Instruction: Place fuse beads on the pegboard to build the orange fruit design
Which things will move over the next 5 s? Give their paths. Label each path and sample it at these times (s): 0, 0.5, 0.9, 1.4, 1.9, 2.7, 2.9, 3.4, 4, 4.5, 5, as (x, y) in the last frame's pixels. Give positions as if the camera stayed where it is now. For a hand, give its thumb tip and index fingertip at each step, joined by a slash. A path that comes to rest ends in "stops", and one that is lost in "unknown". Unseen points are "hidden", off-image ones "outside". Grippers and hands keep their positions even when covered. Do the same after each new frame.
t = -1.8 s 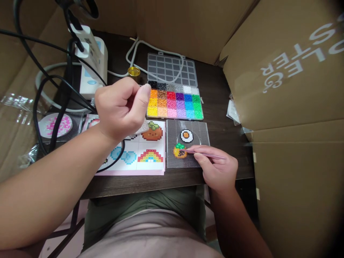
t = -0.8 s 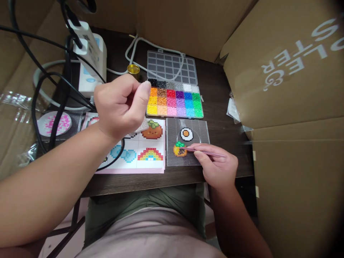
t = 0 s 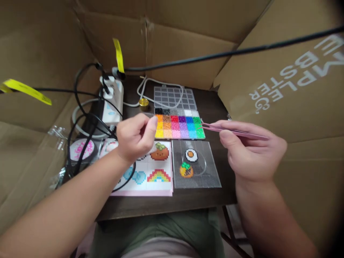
pink tweezers: (234, 131) (177, 119) (175, 122) (177, 120) (177, 121) (179, 119) (207, 104) (218, 172) (213, 174) stops
right hand: (219, 130)/(218, 124) (168, 121)/(165, 121) (166, 124)/(164, 124) (169, 121)/(167, 122) (170, 122)/(169, 124) (170, 120)/(170, 121) (188, 107)/(186, 109) (210, 169)/(207, 168) (203, 171)/(198, 171) stops

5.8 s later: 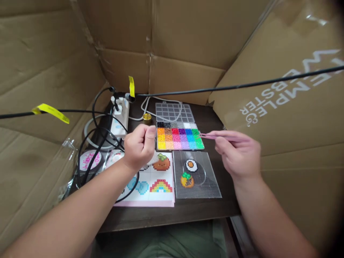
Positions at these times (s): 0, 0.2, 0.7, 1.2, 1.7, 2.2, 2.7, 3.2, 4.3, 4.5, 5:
pink tweezers: (226, 137) (187, 125) (177, 134) (176, 133) (176, 134) (177, 133) (176, 134) (176, 133) (192, 124) (214, 134) (213, 182)
left hand: (153, 129)/(151, 139) (153, 129)/(151, 140) (153, 131)/(151, 142) (154, 132)/(152, 143) (155, 131)/(152, 143) (155, 131)/(152, 143) (155, 131)/(151, 143) (156, 132)/(151, 144) (155, 132)/(147, 145) stops
right hand: (213, 137)/(212, 134) (182, 127)/(180, 127) (171, 134)/(168, 135) (170, 134)/(169, 134) (169, 134)/(168, 135) (170, 133)/(168, 134) (169, 134)/(168, 135) (169, 134)/(168, 135) (185, 123)/(183, 124) (205, 136)/(202, 134) (205, 180)/(202, 178)

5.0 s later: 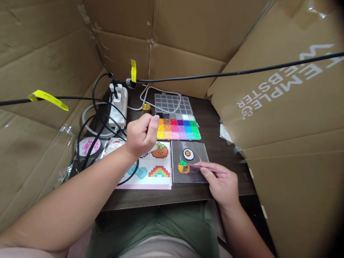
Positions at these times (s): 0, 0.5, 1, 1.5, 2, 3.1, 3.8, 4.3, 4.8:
pink tweezers: (209, 168) (208, 168) (206, 168) (209, 170) (207, 171) (207, 171) (207, 171) (210, 169) (198, 116)
right hand: (201, 167)/(198, 165) (201, 167)/(199, 164) (200, 168)/(196, 165) (200, 169)/(197, 166) (199, 169)/(196, 168) (199, 169)/(196, 168) (199, 170)/(196, 168) (204, 169)/(202, 167) (190, 116)/(187, 116)

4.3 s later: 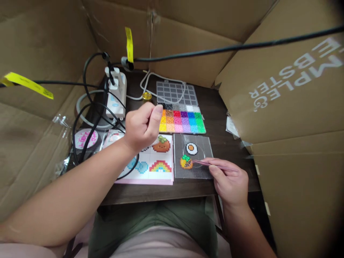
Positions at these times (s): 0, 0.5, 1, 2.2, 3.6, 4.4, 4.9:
pink tweezers: (215, 166) (206, 106) (179, 116) (179, 116) (218, 108) (212, 166) (212, 166)
right hand: (209, 165)/(207, 163) (196, 107)/(193, 106) (173, 116)/(170, 116) (172, 115)/(170, 117) (208, 108)/(205, 107) (204, 166)/(202, 165) (203, 165)/(200, 164)

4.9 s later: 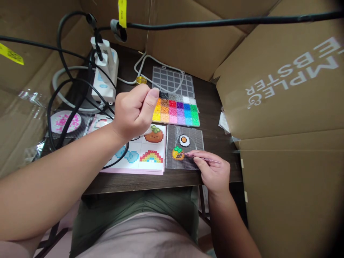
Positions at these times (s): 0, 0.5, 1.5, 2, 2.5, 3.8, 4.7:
pink tweezers: (203, 158) (202, 157) (176, 100) (170, 105) (173, 103) (169, 106) (169, 105)
right hand: (194, 156)/(191, 155) (193, 156)/(189, 154) (169, 101)/(166, 101) (164, 105)/(161, 106) (167, 103)/(164, 103) (163, 106)/(160, 107) (163, 105)/(161, 106)

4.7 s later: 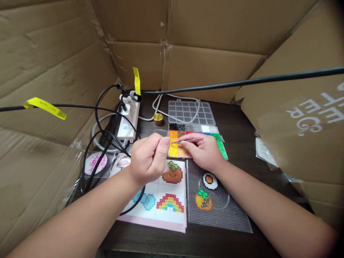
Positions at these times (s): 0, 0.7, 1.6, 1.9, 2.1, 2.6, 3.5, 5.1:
pink tweezers: (187, 141) (186, 142) (186, 141) (186, 141) (186, 141) (194, 136) (246, 218) (313, 222)
left hand: (167, 140)/(164, 153) (167, 140)/(164, 154) (167, 140)/(164, 154) (167, 140)/(164, 153) (167, 140)/(164, 154) (167, 140)/(162, 155) (169, 141)/(154, 158) (167, 143)/(155, 161)
right hand: (180, 141)/(177, 142) (180, 142)/(177, 143) (180, 141)/(177, 142) (180, 141)/(177, 142) (180, 141)/(177, 142) (185, 137)/(183, 137) (230, 211)/(226, 207) (281, 208)/(280, 198)

